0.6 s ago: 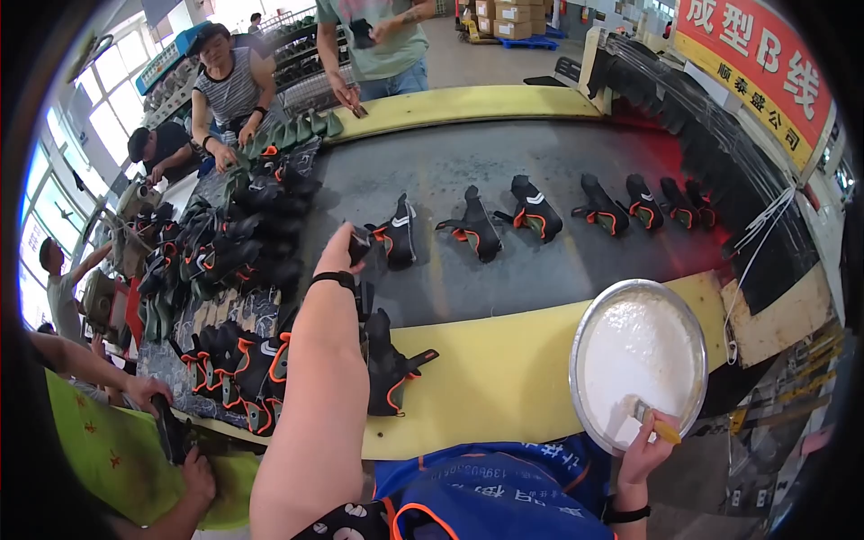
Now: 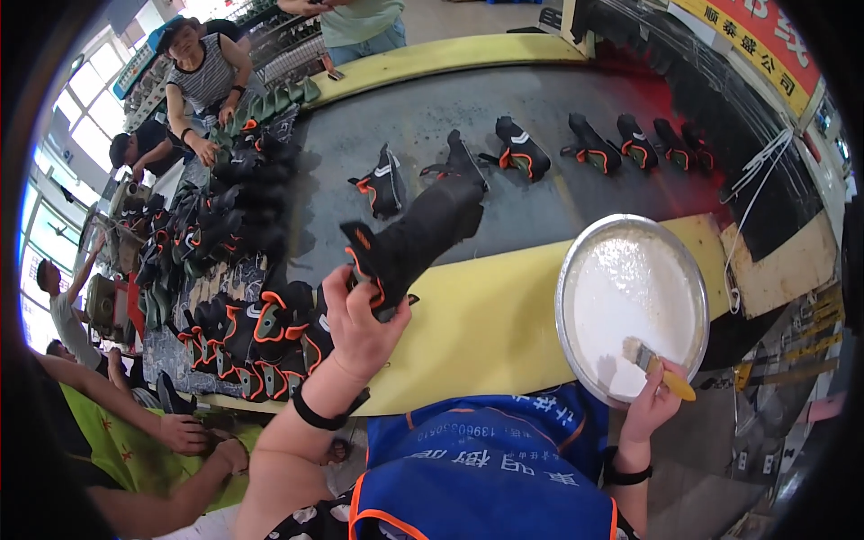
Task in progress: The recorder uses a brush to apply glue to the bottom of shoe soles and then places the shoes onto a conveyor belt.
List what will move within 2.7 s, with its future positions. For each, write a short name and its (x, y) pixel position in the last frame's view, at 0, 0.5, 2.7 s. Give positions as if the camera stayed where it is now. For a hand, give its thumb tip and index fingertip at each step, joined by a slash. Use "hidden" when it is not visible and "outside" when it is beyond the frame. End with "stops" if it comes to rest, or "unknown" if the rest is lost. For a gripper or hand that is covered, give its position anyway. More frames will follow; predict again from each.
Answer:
black shoe with orange trim: (412, 243) (443, 335) (535, 375)
glue brush with yellow handle: (657, 369) (673, 347) (642, 356)
left hand: (396, 296)/(373, 276) (436, 372)/(409, 338) (506, 390)/(533, 337)
right hand: (659, 368)/(659, 363) (674, 340)/(673, 341) (638, 346)/(642, 356)

